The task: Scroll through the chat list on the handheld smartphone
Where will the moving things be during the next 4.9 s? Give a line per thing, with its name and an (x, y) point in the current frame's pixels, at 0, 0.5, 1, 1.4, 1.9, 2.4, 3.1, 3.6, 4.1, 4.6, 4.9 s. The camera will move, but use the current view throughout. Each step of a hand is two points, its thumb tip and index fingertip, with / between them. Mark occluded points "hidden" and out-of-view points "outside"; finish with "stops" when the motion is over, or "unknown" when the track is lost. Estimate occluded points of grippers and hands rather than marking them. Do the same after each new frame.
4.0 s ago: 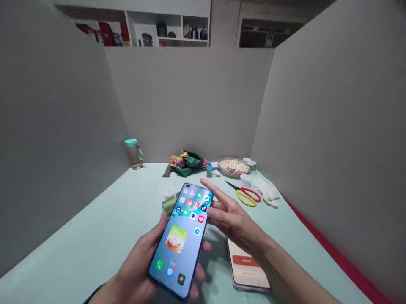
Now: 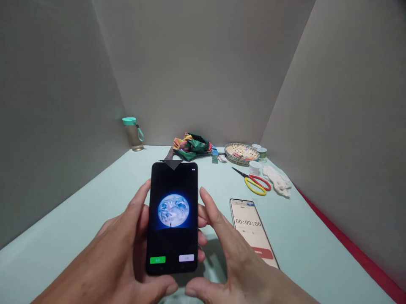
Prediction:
right hand: (191, 283)/(202, 188) (201, 271)/(204, 190) (204, 272)/(199, 190) (200, 274)/(196, 192) (195, 264)/(204, 193) (192, 263)/(200, 199) (192, 264)/(190, 210) (196, 267)/(185, 220) (196, 268)/(184, 224) (197, 257)/(184, 216) (197, 258)/(185, 216)

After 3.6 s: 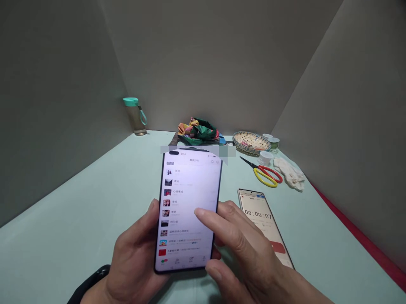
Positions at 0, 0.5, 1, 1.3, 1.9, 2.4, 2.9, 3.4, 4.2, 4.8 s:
left hand: (166, 196)/(190, 194) (165, 197)/(188, 184) (163, 197)/(190, 182) (161, 198)/(190, 183) (161, 196)/(190, 182) (161, 197)/(191, 186) (162, 197)/(190, 187) (162, 196)/(191, 186) (160, 197)/(188, 184) (164, 197)/(187, 182)
right hand: (211, 266)/(199, 212) (211, 266)/(196, 215) (212, 254)/(197, 206) (212, 254)/(198, 206) (212, 253)/(197, 206) (214, 251)/(198, 208) (211, 254)/(195, 212) (210, 254)/(198, 208) (211, 255)/(198, 208) (210, 256)/(191, 225)

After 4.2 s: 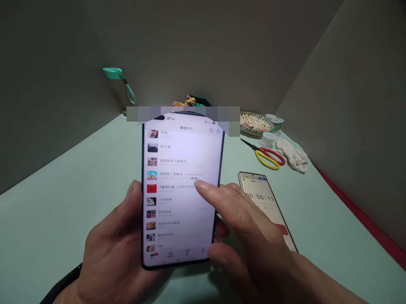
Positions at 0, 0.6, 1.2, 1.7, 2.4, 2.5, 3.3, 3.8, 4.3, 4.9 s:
blue smartphone with dual camera cutout: (181, 190) (182, 189) (181, 192) (181, 191) (181, 193) (181, 193) (180, 213) (180, 207) (181, 208) (181, 196)
left hand: (143, 179)/(180, 162) (147, 178)/(179, 159) (143, 180)/(181, 162) (144, 177)/(179, 161) (149, 180)/(184, 166) (147, 180)/(182, 166) (131, 188)/(178, 178) (114, 194)/(154, 179) (135, 189)/(178, 174) (142, 185)/(182, 164)
right hand: (211, 247)/(194, 191) (209, 248)/(185, 212) (215, 245)/(195, 193) (213, 244)/(195, 195) (213, 244)/(191, 203) (213, 248)/(190, 203) (208, 287)/(189, 229) (213, 274)/(187, 219) outside/(191, 220) (216, 273)/(190, 211)

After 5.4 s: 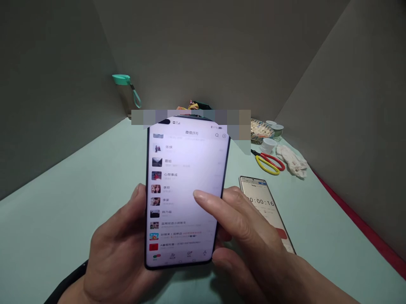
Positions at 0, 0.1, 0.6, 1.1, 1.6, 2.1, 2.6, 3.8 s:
blue smartphone with dual camera cutout: (186, 193) (186, 193) (183, 199) (182, 203) (184, 200) (184, 196) (184, 195) (182, 204)
left hand: (151, 184)/(187, 166) (151, 183)/(184, 165) (153, 180)/(173, 180) (150, 182)/(169, 187) (149, 181)/(186, 167) (149, 182)/(179, 161) (146, 182)/(179, 158) (140, 191)/(170, 183)
right hand: (217, 252)/(194, 198) (217, 252)/(195, 198) (212, 251)/(187, 211) (218, 256)/(192, 205) (215, 265)/(193, 204) (218, 269)/(200, 200) (215, 263)/(200, 201) (224, 266)/(202, 199)

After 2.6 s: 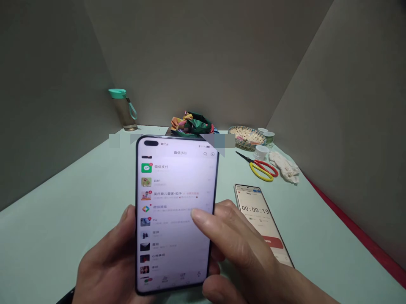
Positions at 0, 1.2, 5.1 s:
left hand: (139, 202)/(171, 176) (133, 209)/(163, 200) (143, 207)/(174, 200)
right hand: (206, 283)/(191, 220) (214, 287)/(192, 218) unknown

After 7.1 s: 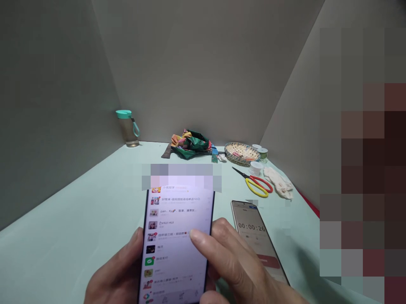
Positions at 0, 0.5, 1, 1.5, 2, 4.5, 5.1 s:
left hand: (137, 230)/(176, 218) (136, 230)/(170, 223) (134, 230)/(161, 221) (137, 230)/(171, 221) (132, 231)/(162, 221) unknown
right hand: (196, 300)/(187, 234) outside/(177, 260) outside/(177, 253) outside/(185, 243) outside/(173, 255) outside/(187, 245) (210, 296)/(190, 248)

